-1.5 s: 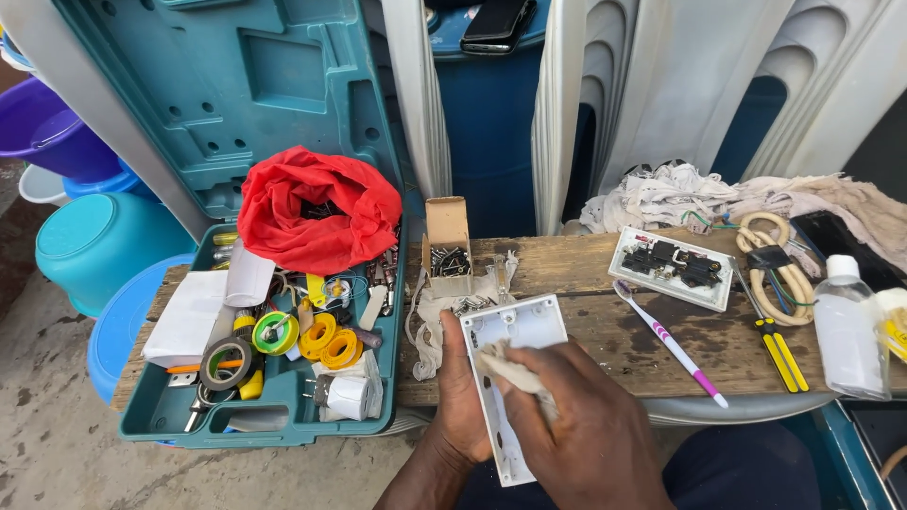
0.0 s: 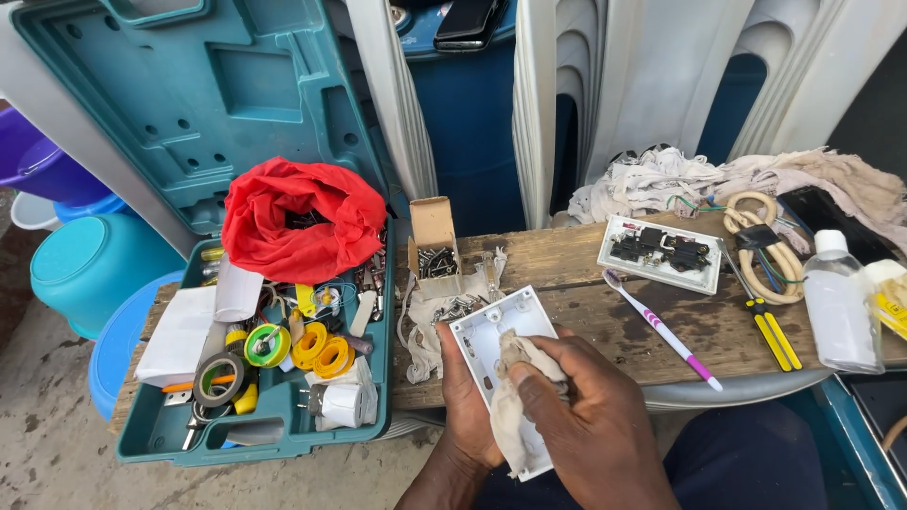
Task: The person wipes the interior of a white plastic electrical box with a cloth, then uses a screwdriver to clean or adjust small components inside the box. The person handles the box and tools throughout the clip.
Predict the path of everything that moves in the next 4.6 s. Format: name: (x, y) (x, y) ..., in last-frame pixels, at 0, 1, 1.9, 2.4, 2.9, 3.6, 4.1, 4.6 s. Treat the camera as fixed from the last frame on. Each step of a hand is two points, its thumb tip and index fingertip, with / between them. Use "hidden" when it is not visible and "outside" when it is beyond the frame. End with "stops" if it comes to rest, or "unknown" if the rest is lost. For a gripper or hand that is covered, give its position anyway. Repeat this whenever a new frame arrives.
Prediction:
white plastic electrical box: (510, 368) (540, 339) (547, 303) (545, 309) (536, 306) (544, 306) (547, 301) (541, 308)
small beige wiping cloth: (514, 390) (564, 417) (579, 367) (550, 385) (558, 375) (539, 396) (561, 373) (562, 380)
left hand: (439, 328)/(532, 309) (522, 390)/(513, 290) (544, 316)/(535, 292) (537, 320)/(533, 305) (540, 322)/(529, 303) (549, 326)/(533, 314) (547, 315)/(537, 300) (540, 328)/(526, 298)
right hand: (520, 367)/(514, 346) (557, 339)/(528, 356) (570, 376)/(563, 339) (538, 392)/(539, 360) (544, 370)/(542, 349) (549, 409)/(545, 394) (550, 370)/(549, 344) (553, 372)/(550, 363)

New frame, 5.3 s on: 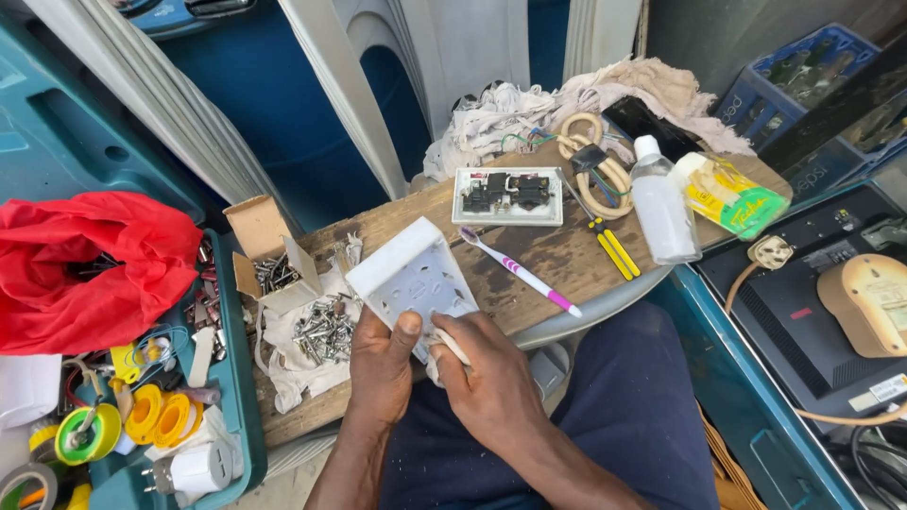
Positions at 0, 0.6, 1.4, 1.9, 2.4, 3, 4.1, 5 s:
white plastic electrical box: (415, 288) (438, 301) (441, 301) (440, 300) (445, 299) (442, 303) (434, 294) (424, 292)
small beige wiping cloth: (445, 350) (443, 364) (472, 361) (476, 364) (436, 348) (466, 391) (450, 321) (444, 308)
left hand: (413, 317)/(408, 281) (437, 298)/(447, 273) (442, 304)/(445, 279) (439, 301)/(442, 278) (442, 297)/(442, 272) (440, 298)/(441, 272) (415, 284)/(424, 265) (370, 256)/(384, 237)
right hand: (438, 347)/(434, 314) (445, 365)/(433, 349) (468, 358)/(455, 339) (465, 364)/(456, 344) (440, 362)/(440, 350) (455, 370)/(456, 369) (446, 315)/(450, 298) (450, 318)/(444, 300)

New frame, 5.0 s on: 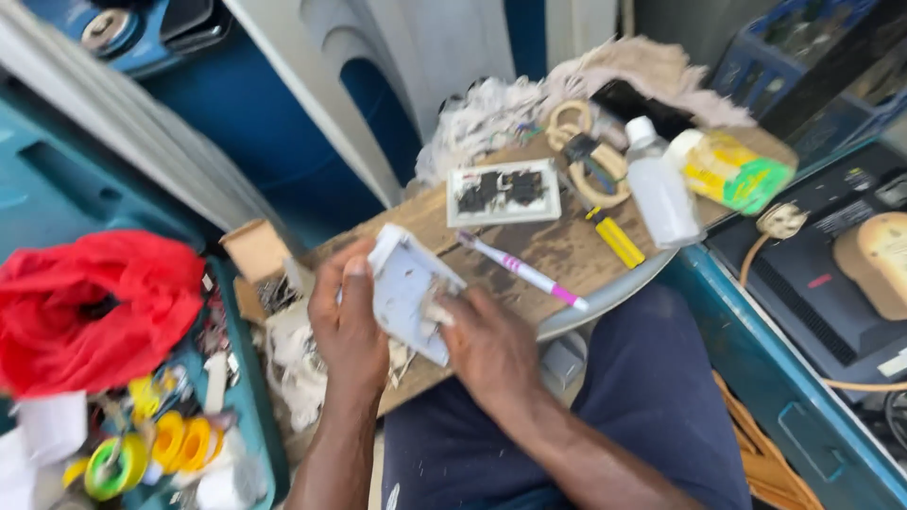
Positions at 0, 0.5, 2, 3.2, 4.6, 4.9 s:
white plastic electrical box: (414, 293) (403, 286) (415, 315) (459, 349) (466, 351) (465, 354)
small beige wiping cloth: (438, 307) (388, 312) (392, 302) (443, 347) (449, 363) (451, 367)
clear-handled screwdriver: (338, 282) (338, 282) (338, 282) (475, 154) (505, 332) (485, 333)
left hand: (354, 262)/(368, 241) (317, 271)/(350, 247) (400, 299)/(338, 262) (422, 320)/(413, 282) (431, 330)/(430, 290) (432, 324)/(432, 292)
right hand: (446, 317)/(437, 299) (390, 321)/(372, 306) (425, 323)/(418, 260) (477, 116)/(479, 101) (493, 340)/(509, 329) (462, 361)/(467, 324)

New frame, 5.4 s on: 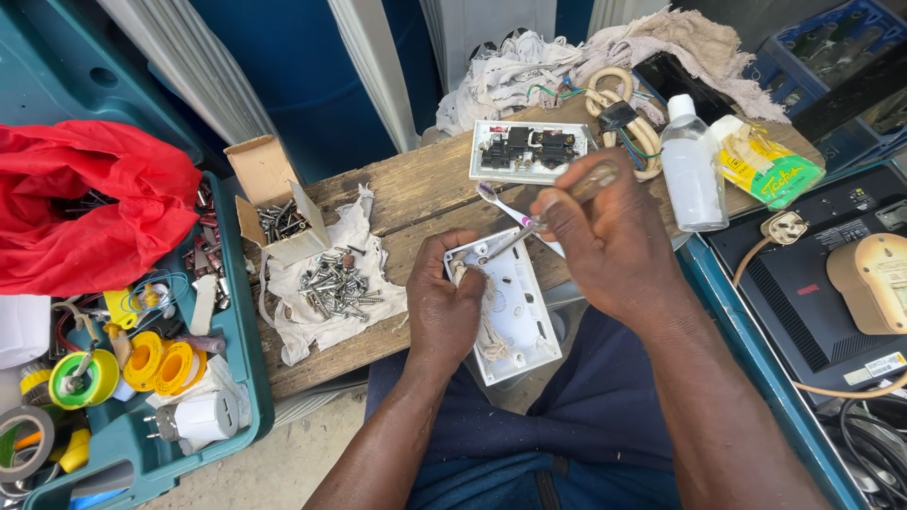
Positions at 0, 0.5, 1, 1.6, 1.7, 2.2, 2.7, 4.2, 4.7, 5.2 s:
clear-handled screwdriver: (547, 215) (579, 259) (583, 273) (565, 295) (568, 286) (574, 246) (598, 276) (560, 336) (553, 328) (565, 306)
left hand: (472, 270)/(475, 238) (471, 276)/(475, 237) (473, 279)/(476, 237) (475, 268)/(475, 239) (474, 268)/(474, 238) (472, 281)/(477, 244) (472, 268)/(481, 239) (464, 249)/(473, 238) stops
right hand: (547, 196)/(561, 184) (609, 246)/(614, 243) (613, 268)/(624, 264) (564, 297)/(593, 294) (574, 288)/(604, 282) (605, 235)/(608, 223) (647, 260)/(637, 263) (557, 355)/(558, 343) (553, 350)/(549, 336) (570, 318)/(568, 310)

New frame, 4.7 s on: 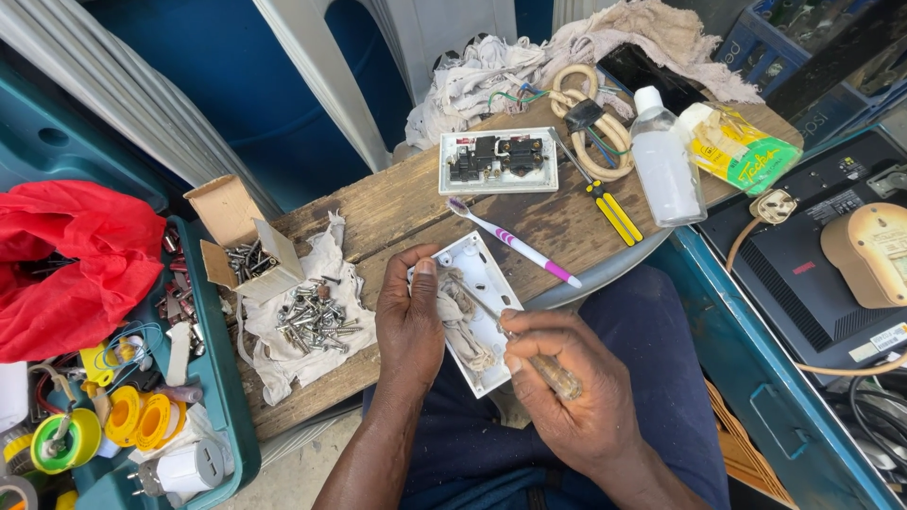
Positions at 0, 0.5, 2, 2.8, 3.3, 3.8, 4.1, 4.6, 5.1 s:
clear-handled screwdriver: (516, 337) (525, 313) (499, 374) (554, 365) (533, 359) (525, 346) stops
left hand: (424, 263)/(440, 256) (425, 264)/(441, 256) (404, 262)/(439, 259) (416, 265)/(441, 260) (417, 266)/(441, 260) (427, 267)/(440, 263) stops
right hand: (514, 362)/(509, 347) (528, 326)/(526, 319) (479, 378)/(475, 362) (550, 370)/(555, 356) (527, 389)/(528, 370) (523, 374)/(513, 357) (535, 365)/(525, 313) (531, 361)/(517, 308) (526, 362)/(512, 315)

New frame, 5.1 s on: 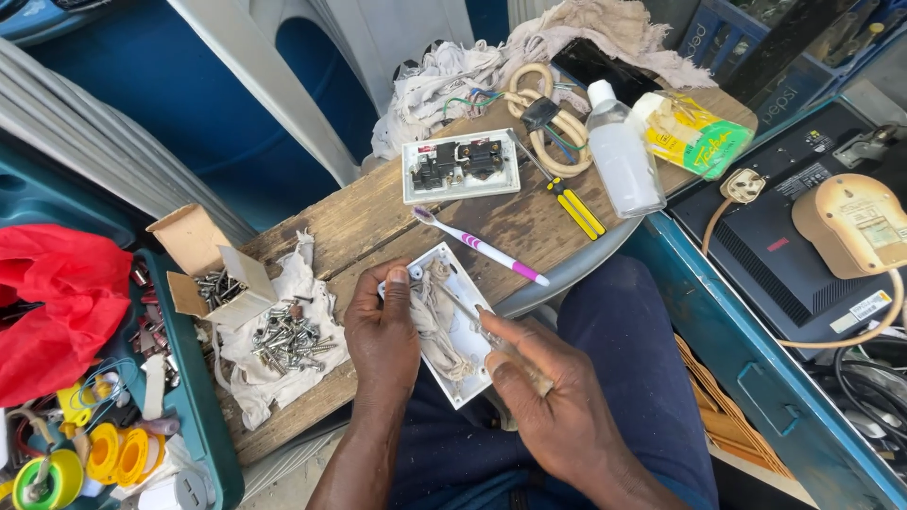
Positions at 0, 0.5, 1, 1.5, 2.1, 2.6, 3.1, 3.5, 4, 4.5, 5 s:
small beige wiping cloth: (435, 320) (436, 321) (437, 328) (437, 327) (435, 331) (433, 327) (433, 325) (438, 319) (440, 318) (445, 328) (450, 331)
clear-handled screwdriver: (493, 337) (486, 355) (492, 352) (485, 359) (479, 379) (473, 373) (483, 374) (493, 354) (496, 345) (493, 360) (512, 343)
right hand: (493, 360)/(479, 314) (485, 383)/(479, 326) (493, 386)/(488, 328) (487, 391)/(478, 334) (477, 409)/(472, 349) (469, 395)/(463, 337) (481, 396)/(469, 338) (490, 388)/(491, 327) (491, 377)/(493, 314) (488, 388)/(483, 334) (506, 354)/(508, 324)

